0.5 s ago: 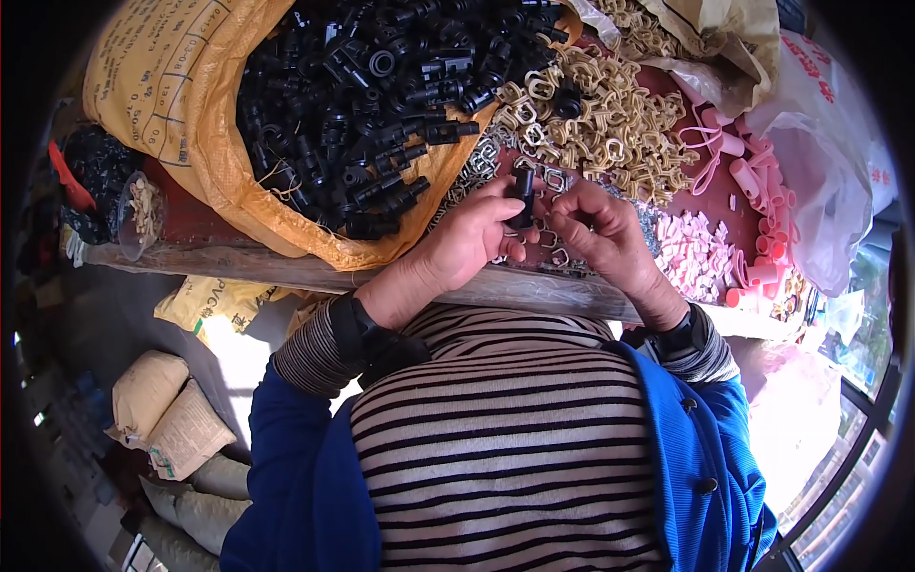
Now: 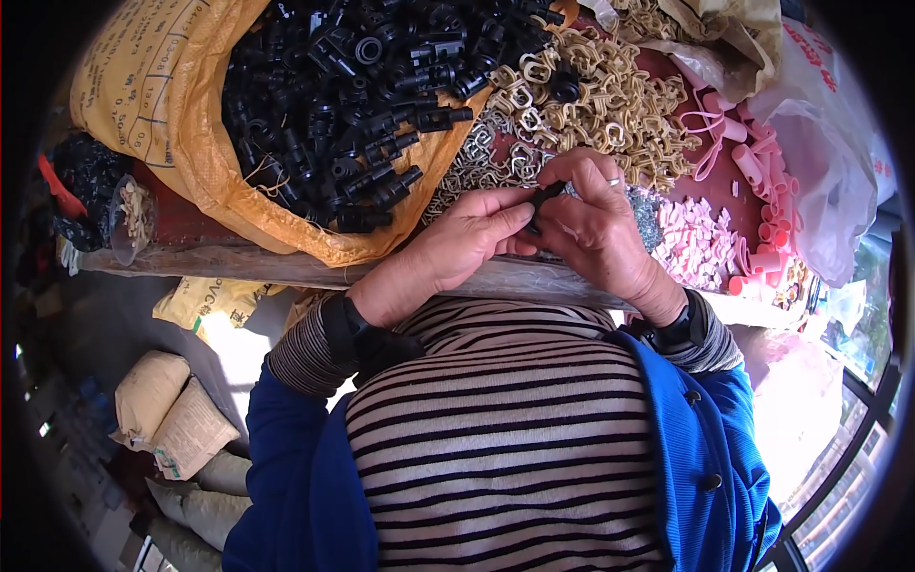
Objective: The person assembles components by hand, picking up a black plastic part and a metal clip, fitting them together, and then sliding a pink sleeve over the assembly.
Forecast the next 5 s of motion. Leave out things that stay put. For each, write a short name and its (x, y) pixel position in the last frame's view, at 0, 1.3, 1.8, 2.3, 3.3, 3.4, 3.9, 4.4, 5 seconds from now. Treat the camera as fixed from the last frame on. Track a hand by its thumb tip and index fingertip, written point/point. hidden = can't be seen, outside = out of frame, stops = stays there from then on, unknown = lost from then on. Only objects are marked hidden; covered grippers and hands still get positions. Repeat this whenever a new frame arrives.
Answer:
black plastic connector: (540, 203) (498, 173) (506, 179) (520, 191) (515, 189) (517, 183) (520, 185) (523, 189) (528, 191)
beige plastic clip: hidden hidden hidden hidden hidden (589, 148) (528, 204) stops
left hand: (526, 206)/(545, 197) (473, 187)/(494, 169) (473, 190)/(496, 174) (492, 196)/(514, 188) (501, 205)/(510, 194) (500, 197)/(509, 187) (502, 197)/(515, 185) (507, 203)/(519, 196) (512, 198)/(529, 199)
right hand: (555, 230)/(554, 216) (530, 186)/(523, 188) (532, 191)/(527, 193) (537, 201)/(546, 196) (572, 155)/(584, 145) (577, 158)/(586, 153) (541, 194)/(538, 186) (530, 200)/(541, 192) (668, 214)/(674, 203)

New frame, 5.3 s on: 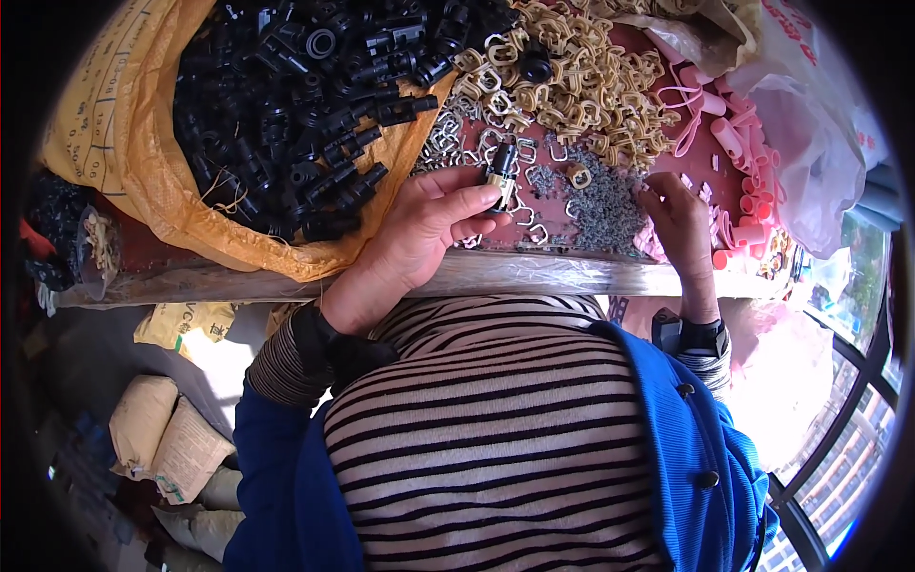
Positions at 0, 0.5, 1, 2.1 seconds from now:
black plastic connector: (500, 176) (510, 186) (518, 207) (521, 202)
beige plastic clip: (499, 190) (509, 199) hidden (511, 206)
small pale pink plastic tab: (642, 187) (557, 192) (528, 198) hidden
left hand: (490, 186)/(503, 183) (497, 191)/(512, 189) (496, 200)/(515, 195) (510, 204)/(519, 189)
right hand: (649, 191)/(648, 178) (565, 200)/(543, 179) (522, 213)/(516, 179) (723, 257)/(736, 231)

